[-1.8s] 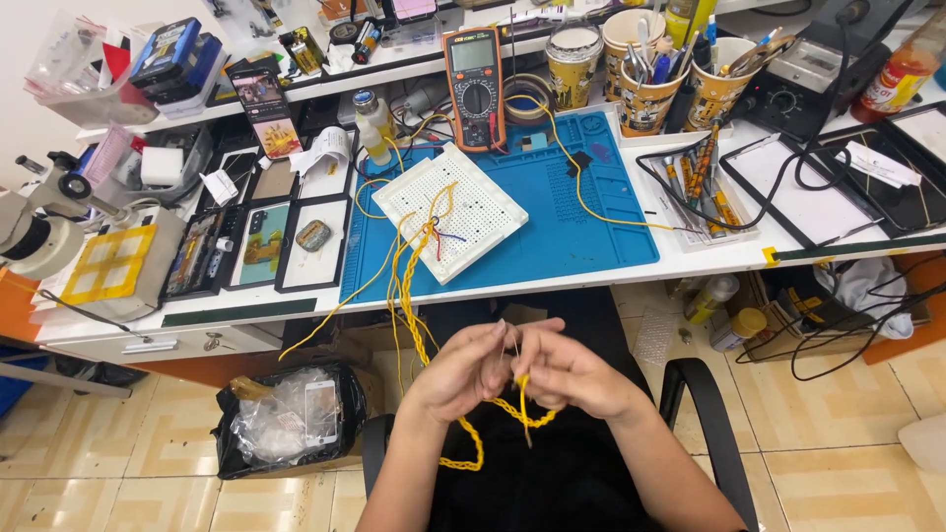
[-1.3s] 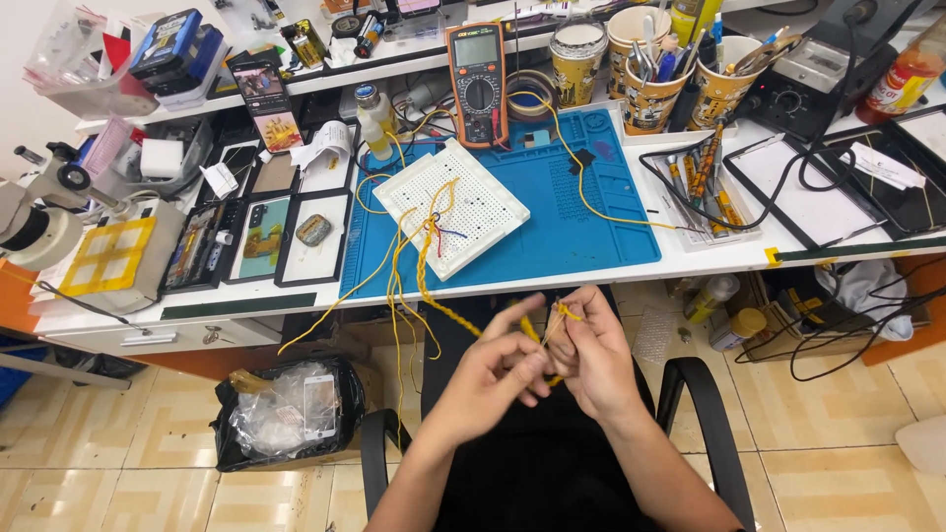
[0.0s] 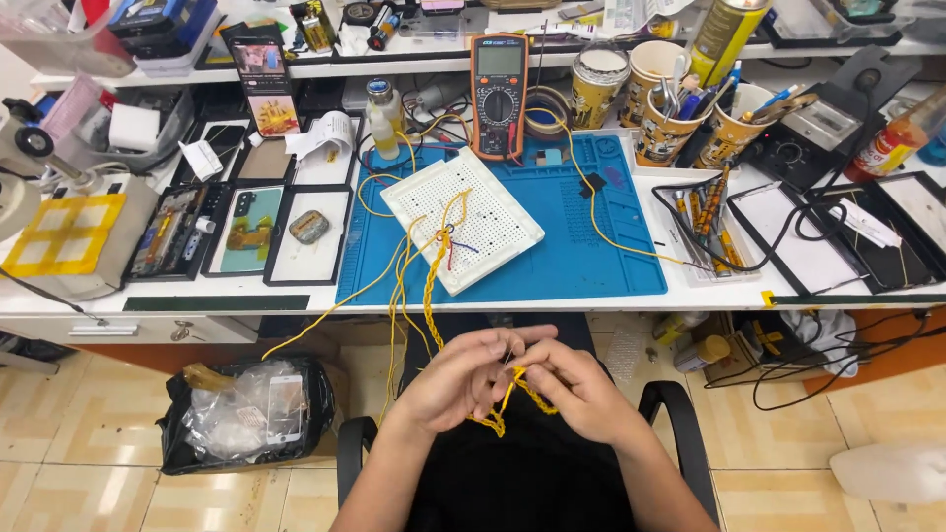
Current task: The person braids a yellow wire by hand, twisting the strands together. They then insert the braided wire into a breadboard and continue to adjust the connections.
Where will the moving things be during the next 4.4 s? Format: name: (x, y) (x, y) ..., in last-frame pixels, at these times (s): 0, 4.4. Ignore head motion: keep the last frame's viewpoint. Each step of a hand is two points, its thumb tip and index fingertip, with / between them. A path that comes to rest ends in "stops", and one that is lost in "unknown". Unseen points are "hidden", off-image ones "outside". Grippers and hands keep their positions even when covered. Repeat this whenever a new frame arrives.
braided yellow wire: (438, 337) (491, 364)
left hand: (505, 345)/(523, 356) (363, 453)/(344, 462)

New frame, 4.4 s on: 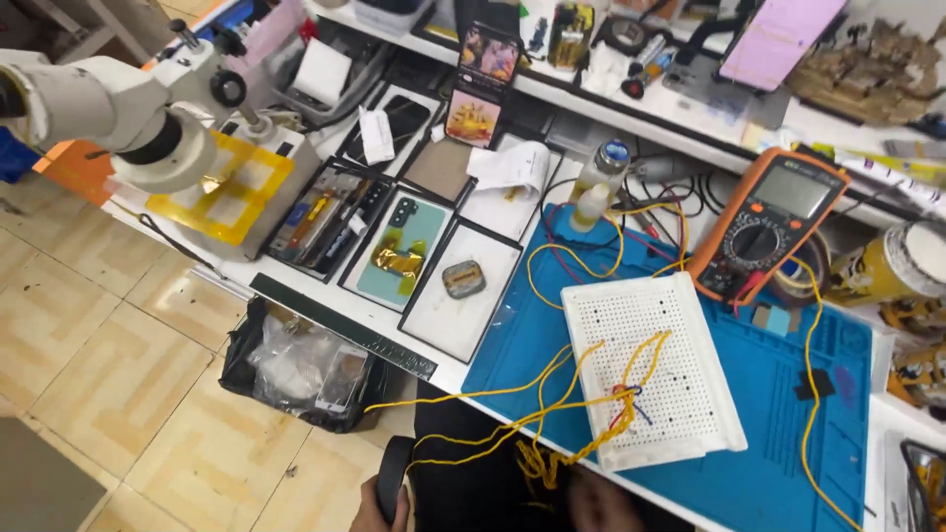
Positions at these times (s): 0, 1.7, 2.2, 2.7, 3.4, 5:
braided yellow wire: (569, 455) (596, 502) outside outside outside outside

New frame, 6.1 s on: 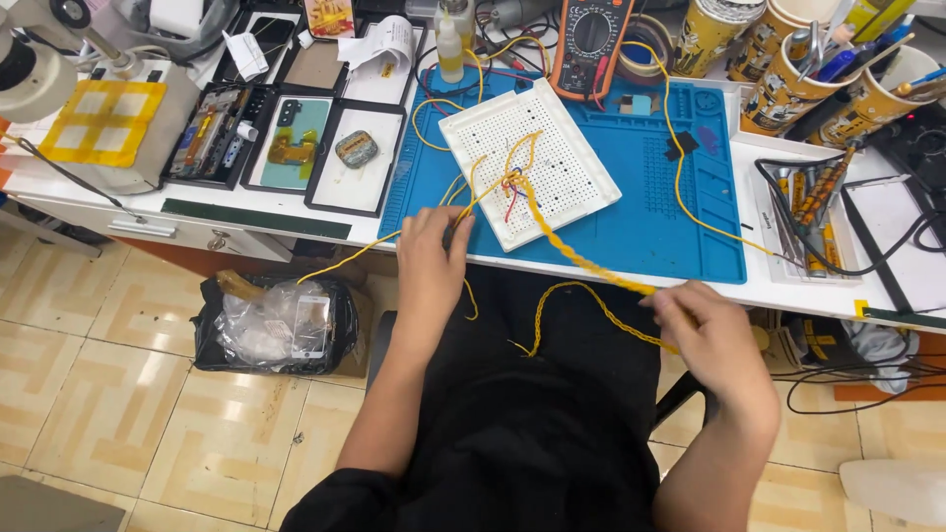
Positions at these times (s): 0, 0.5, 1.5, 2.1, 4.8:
white perforated breadboard: (529, 163) (532, 160) hidden (915, 114) (567, 141)
braided yellow wire: (621, 282) (571, 248) stops
pair of unbraided yellow wire leads: (461, 207) (477, 215) (516, 282) (469, 342) (475, 334)
left hand: (470, 221)/(468, 214) (506, 195)/(476, 191) (333, 364)/(339, 383) (193, 433)/(202, 442) (393, 358)/(388, 359)
right hand: (660, 297)/(647, 303) (571, 202)/(627, 182) unknown

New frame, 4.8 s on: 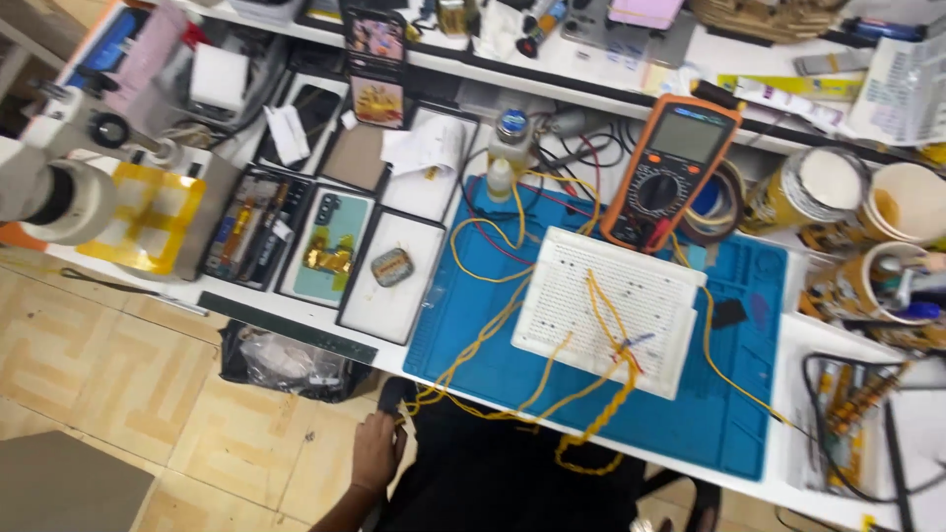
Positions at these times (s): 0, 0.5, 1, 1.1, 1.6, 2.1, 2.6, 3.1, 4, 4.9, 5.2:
pair of unbraided yellow wire leads: (480, 411) (460, 409) (438, 508) (442, 527) (444, 498) (452, 463) (434, 449) (440, 496) outside outside outside
long loose yellow wire: (473, 347) (473, 347) (445, 393) (447, 404) (501, 278) (407, 224) (452, 282) (400, 368) stops
left hand: (400, 427)/(395, 427) (386, 454)/(384, 464) outside outside (496, 331)/(507, 343) (509, 262)/(528, 269) (424, 357)/(428, 354) outside (561, 512)/(559, 463) outside/(539, 527) outside/(546, 531)
right hand: (641, 499)/(683, 488) outside/(692, 531) (447, 503)/(467, 435) (455, 496)/(453, 460) outside outside (474, 524)/(434, 508) outside (561, 521)/(526, 515) outside outside

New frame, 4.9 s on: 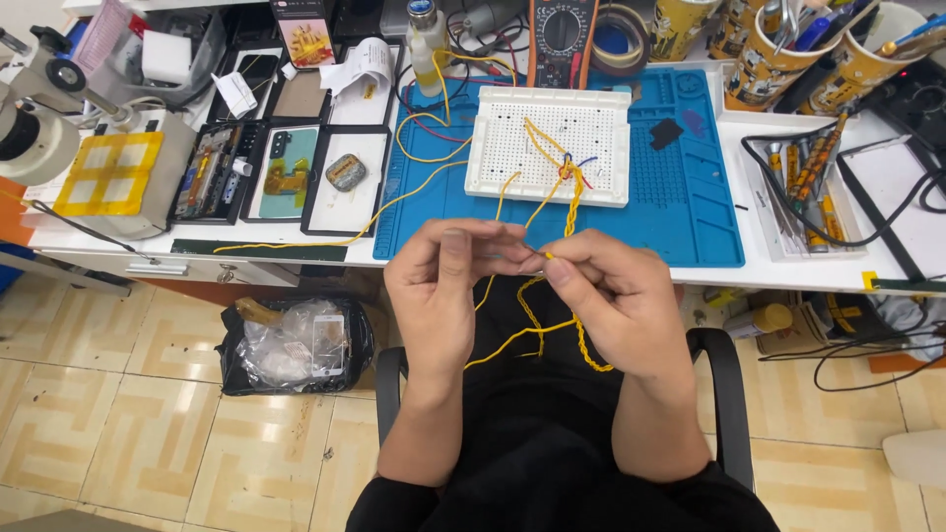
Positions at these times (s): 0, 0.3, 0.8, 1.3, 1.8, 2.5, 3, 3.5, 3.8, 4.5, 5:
white perforated breadboard: (548, 145) (548, 145) (548, 145) (548, 145) (548, 145) (564, 141) (560, 159) (555, 162) stops
pair of unbraided yellow wire leads: (510, 340) (508, 333) (509, 327) (496, 361) (489, 351) (485, 305) (487, 317) stops
left hand: (462, 230)/(498, 230) (524, 262)/(506, 229) (508, 250)/(505, 232) (518, 272)/(514, 257) (479, 212)/(475, 197) (499, 180)/(491, 158) (503, 196)/(490, 172) (513, 201)/(472, 151) (519, 211)/(486, 155) (514, 209)/(488, 157) (509, 205)/(491, 159)
right hand: (551, 262)/(530, 270) (543, 267)/(527, 269) (541, 263)/(523, 261) (540, 269)/(517, 273) (529, 231)/(520, 234) (592, 182)/(580, 184) (586, 195)/(573, 195) (581, 195)/(567, 193) (584, 194)/(570, 192) (607, 195)/(592, 197) (599, 197)/(584, 201)

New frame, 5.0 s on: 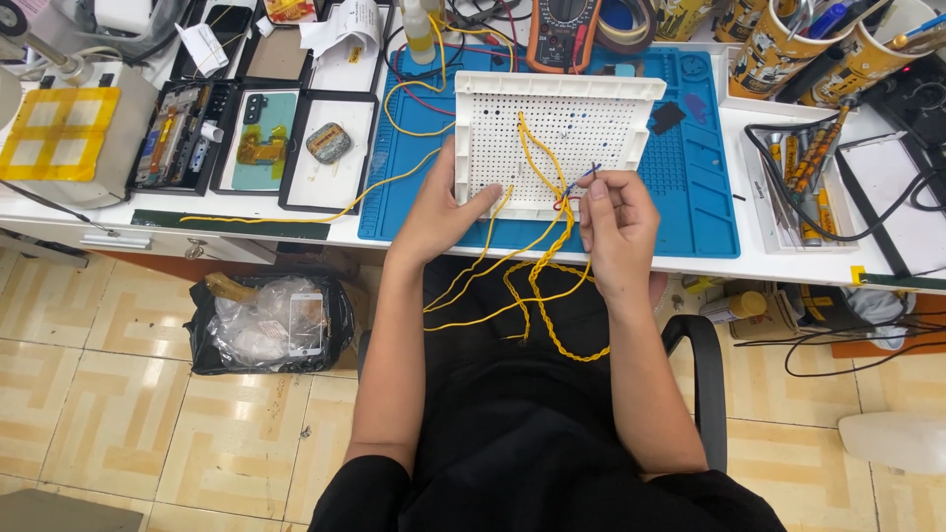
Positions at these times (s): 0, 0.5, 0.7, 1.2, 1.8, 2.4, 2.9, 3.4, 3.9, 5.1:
white perforated breadboard: (551, 145) (554, 145) (555, 144) (553, 144) (555, 150) (558, 153) (564, 159) (567, 163) (554, 159) (553, 153)
pair of unbraided yellow wire leads: (476, 296) (475, 295) (473, 296) (465, 292) (467, 294) (468, 293) (464, 295) (459, 297) (457, 297) (465, 293)
left hand: (502, 185)/(486, 134) (499, 184)/(487, 135) (499, 183)/(485, 133) (499, 184)/(485, 143) (502, 192)/(488, 146) (504, 199)/(491, 156) (511, 212)/(501, 170) (495, 187)/(502, 156) (508, 203)/(501, 121) (517, 199)/(511, 134)
right hand: (597, 180)/(581, 183) (595, 182)/(581, 180) (590, 185)/(576, 183) (524, 212)/(523, 197) (525, 209)/(529, 196) (525, 207)/(531, 198) (533, 207)/(537, 209) (539, 206)/(540, 208) (525, 201)/(528, 201) (542, 200)/(537, 194)

